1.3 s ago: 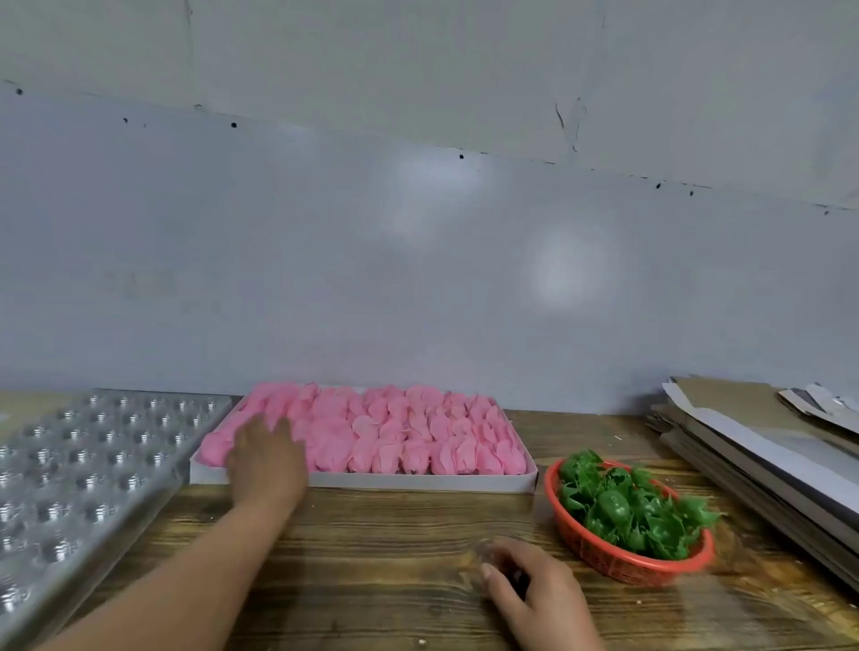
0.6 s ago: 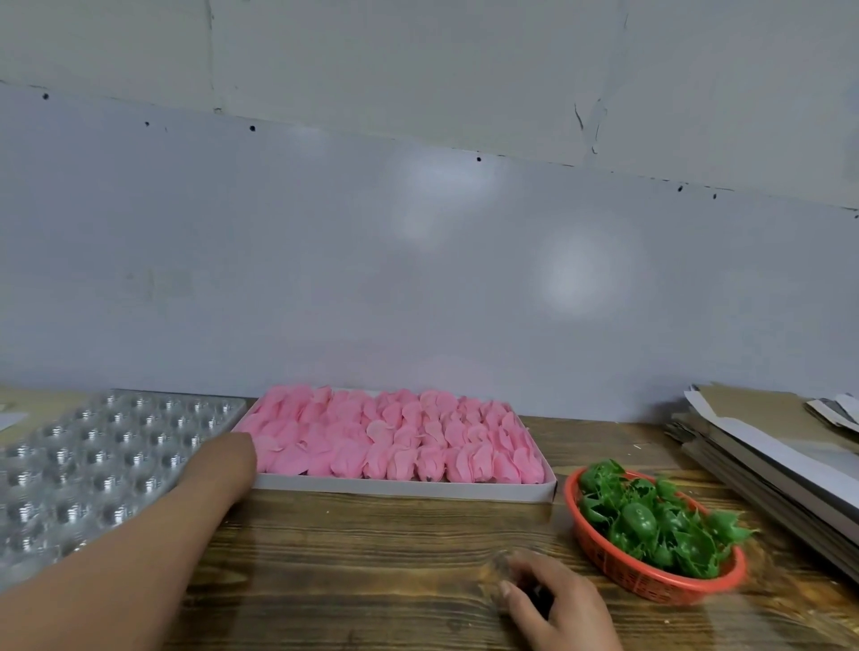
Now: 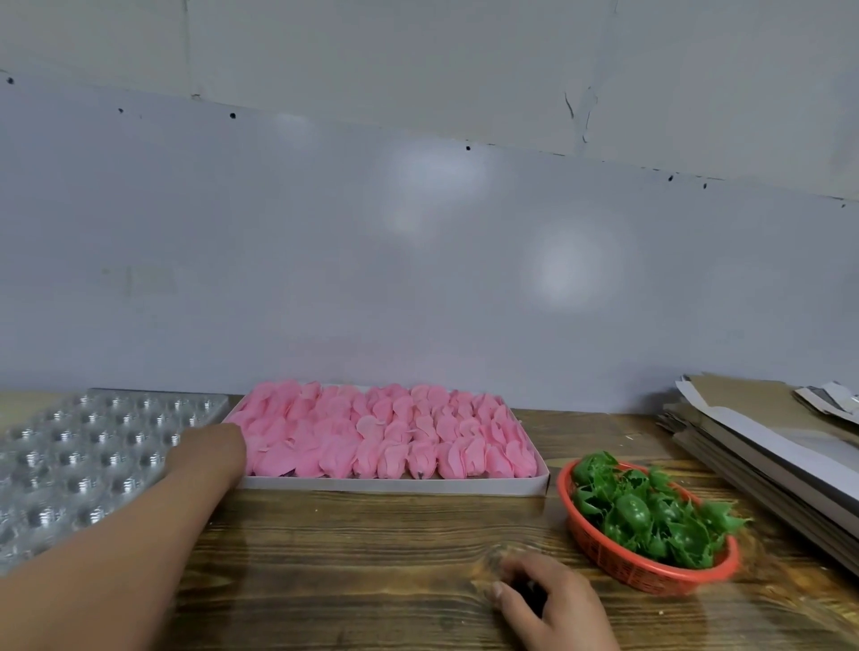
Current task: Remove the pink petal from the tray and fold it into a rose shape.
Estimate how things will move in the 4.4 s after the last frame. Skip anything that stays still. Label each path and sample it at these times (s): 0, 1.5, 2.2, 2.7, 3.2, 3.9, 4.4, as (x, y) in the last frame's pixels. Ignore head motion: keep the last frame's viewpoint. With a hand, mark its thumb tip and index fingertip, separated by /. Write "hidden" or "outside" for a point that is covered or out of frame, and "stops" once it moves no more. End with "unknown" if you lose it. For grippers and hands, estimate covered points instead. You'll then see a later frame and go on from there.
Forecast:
pink petal rose: hidden (372, 525) (391, 547) (410, 546) (411, 551) (406, 554) (383, 555)
left hand: (212, 454)/(220, 443) (381, 537)/(380, 516) (394, 549)/(406, 534) (410, 559)/(425, 534) (414, 560)/(429, 535) (458, 608)/(462, 550) (426, 547)/(453, 552)
right hand: (480, 591)/(478, 566) (488, 590)/(488, 583) (406, 592)/(402, 594) (400, 588)/(408, 559) (417, 573)/(427, 537) (404, 580)/(392, 571) (384, 609)/(385, 583)

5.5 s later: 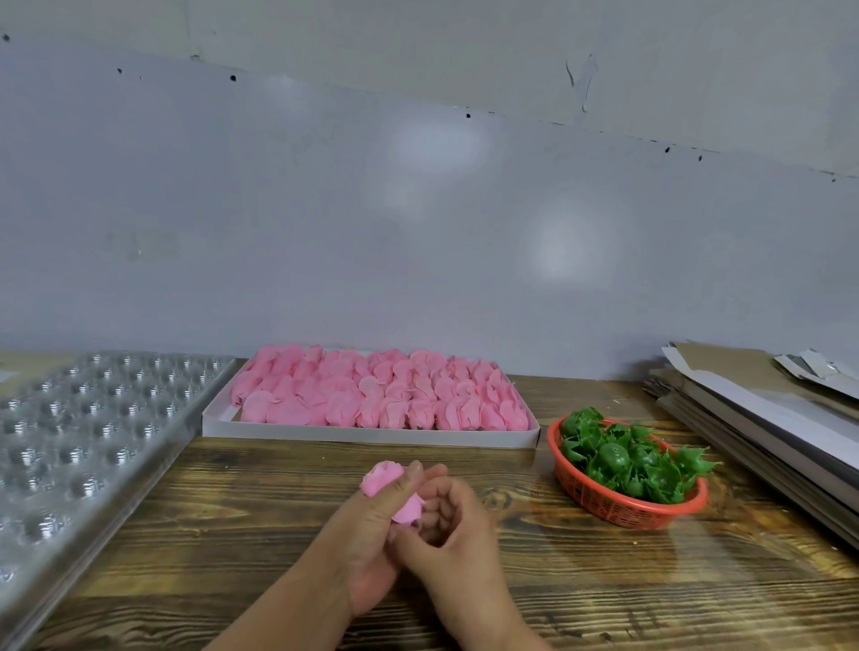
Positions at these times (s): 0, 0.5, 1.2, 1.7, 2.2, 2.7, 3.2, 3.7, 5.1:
pink petal rose: (392, 489) (394, 495) (380, 497) (380, 498) (381, 497) (366, 482) (362, 475) (368, 474) (373, 484)
green plastic sepal: hidden hidden hidden hidden (599, 415) (454, 458) (405, 503) (400, 503) (399, 511)
left hand: (427, 472)/(453, 481) (433, 480)/(458, 497) (415, 479)/(409, 504) (413, 475)/(407, 504) (412, 473)/(406, 504) (387, 454)/(395, 481) (377, 443)/(408, 465) (391, 448)/(417, 460) (387, 448)/(408, 484)
right hand: (390, 530)/(409, 503) (393, 523)/(396, 536) (599, 453)/(629, 451) (614, 446)/(632, 441) (599, 417)/(597, 411) (453, 462)/(434, 459) (411, 512)/(384, 506) (401, 509)/(394, 510) (409, 515)/(398, 515)

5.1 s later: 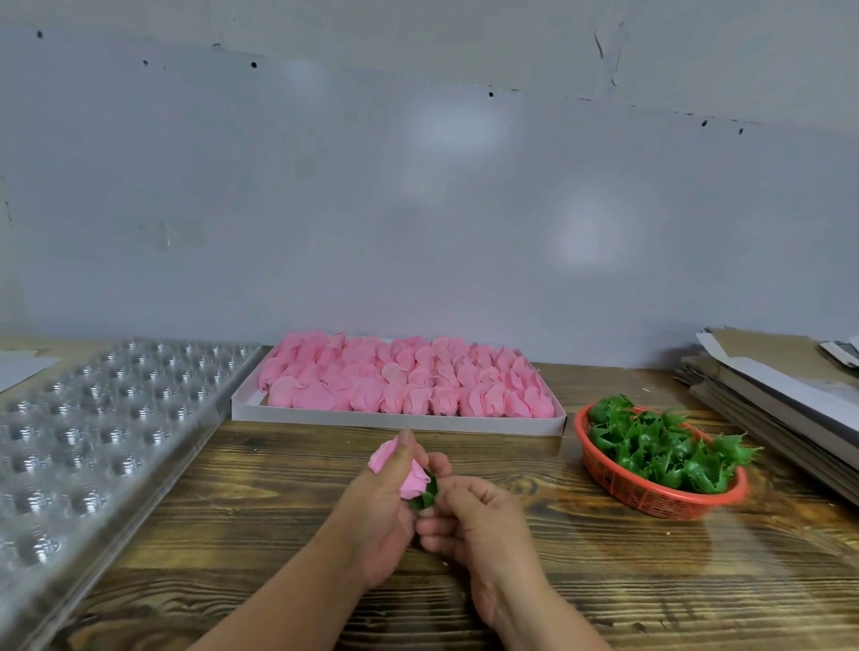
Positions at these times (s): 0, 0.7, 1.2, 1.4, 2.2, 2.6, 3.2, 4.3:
pink petal rose: (399, 467) (397, 469) (398, 462) (401, 463) (424, 480) (411, 469) (397, 461) (425, 449)
left hand: (413, 432)/(434, 468) (403, 429)/(421, 467) (421, 434)/(441, 472) (429, 441)/(451, 463) (453, 474)/(463, 474) (450, 457)/(465, 447) (421, 434)/(454, 430) (458, 465)/(456, 442)
right hand: (435, 499)/(425, 498) (419, 493)/(418, 511) (416, 494)/(409, 512) (423, 489)/(415, 506) (425, 480)/(403, 488) (424, 483)/(395, 483) (425, 491)/(408, 489) (423, 473)/(410, 462)

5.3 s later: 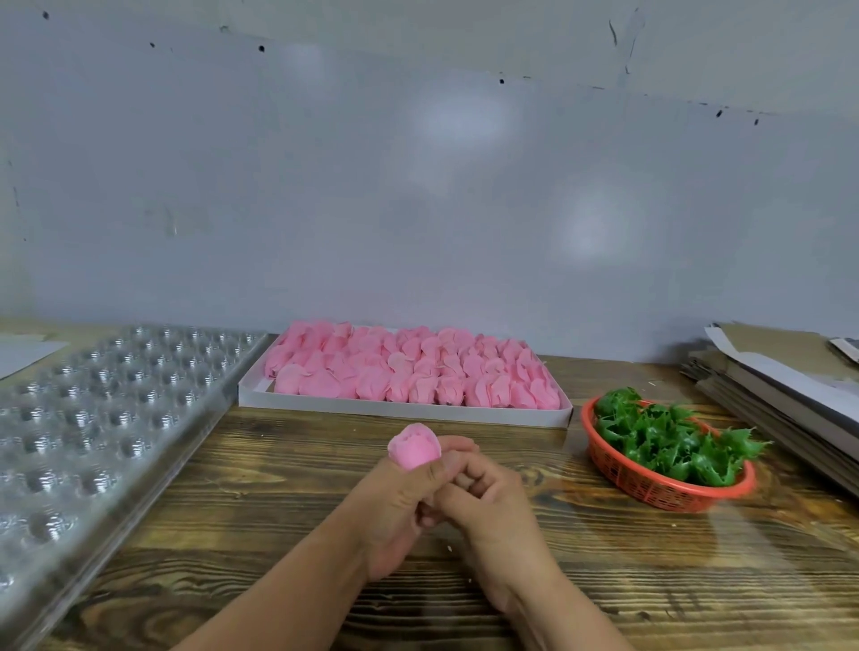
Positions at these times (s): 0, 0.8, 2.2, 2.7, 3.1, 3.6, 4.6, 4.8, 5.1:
pink petal rose: (415, 448) (410, 451) (431, 458) (431, 464) (460, 494) (467, 505) (452, 472) stops
left hand: (479, 463)/(476, 452) (462, 454)/(477, 460) (481, 485)/(490, 473) (479, 471)/(453, 488) (510, 522)/(506, 492) (516, 548)/(501, 466) (480, 489)/(462, 482) (469, 480)/(463, 476) (481, 488)/(473, 474)
right hand: (420, 491)/(414, 481) (413, 496)/(407, 490) (422, 523)/(402, 496) (488, 466)/(478, 447) (465, 485)/(462, 479) (459, 476)/(463, 496) (431, 493)/(452, 488) (440, 481)/(435, 481) (453, 487)/(433, 476)

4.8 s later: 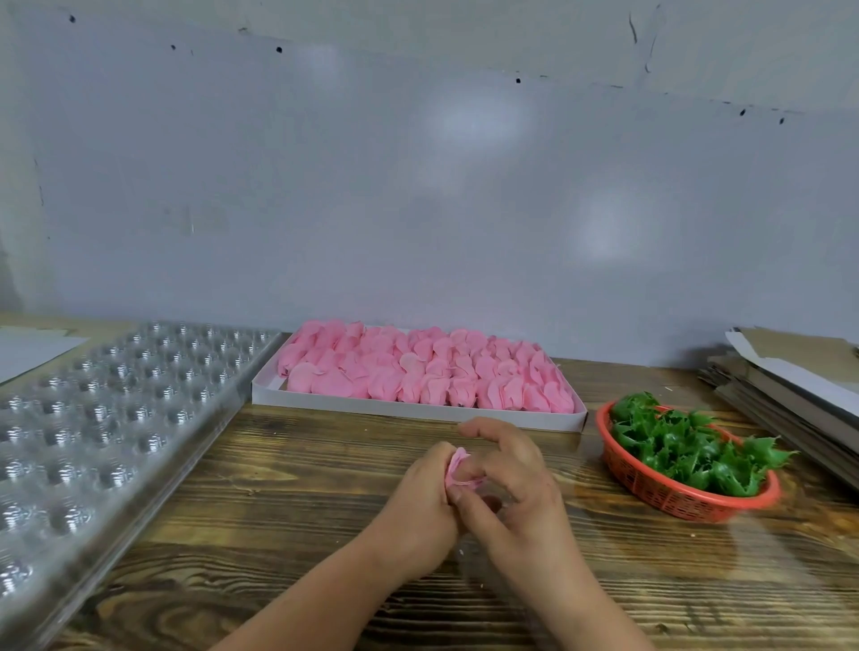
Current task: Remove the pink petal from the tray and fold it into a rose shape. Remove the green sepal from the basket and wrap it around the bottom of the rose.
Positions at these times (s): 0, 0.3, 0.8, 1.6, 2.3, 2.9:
pink petal rose: (460, 474) (464, 476) (465, 476) (360, 408) (59, 434) (125, 410)
left hand: (482, 484)/(476, 480) (495, 492)/(487, 479) (505, 502)/(483, 483) (392, 406)/(383, 427) (72, 450)/(52, 458) (135, 421)/(120, 430)
right hand: (453, 485)/(449, 484) (466, 491)/(447, 479) (477, 491)/(486, 471) (479, 497)/(482, 495) stops

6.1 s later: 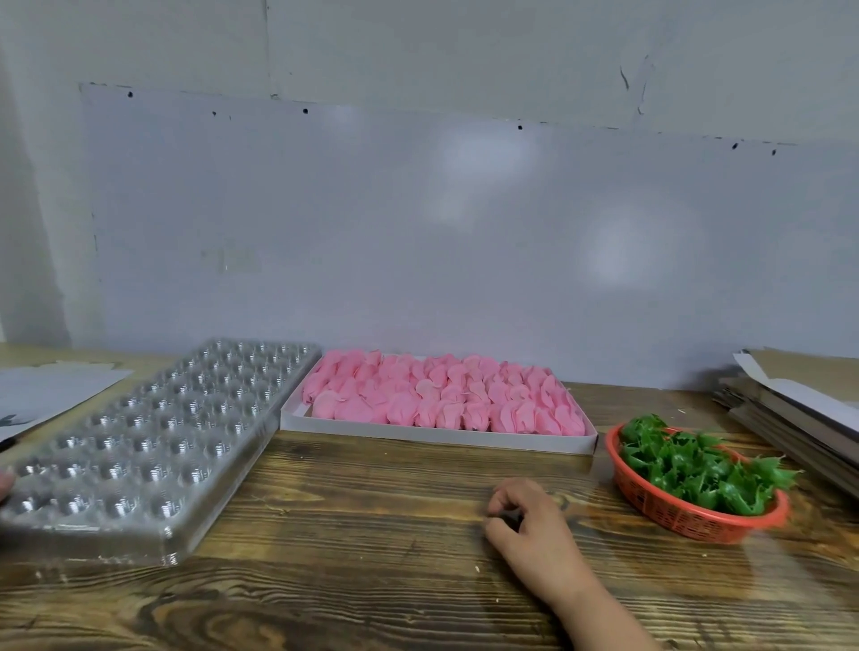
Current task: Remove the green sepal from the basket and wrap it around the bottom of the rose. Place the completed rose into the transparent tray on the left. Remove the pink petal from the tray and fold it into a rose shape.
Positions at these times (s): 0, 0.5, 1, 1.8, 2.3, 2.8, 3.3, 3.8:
pink petal bundle: (326, 404) (326, 404) (326, 404) (326, 404) (341, 394) (357, 383) (373, 371) (447, 426)

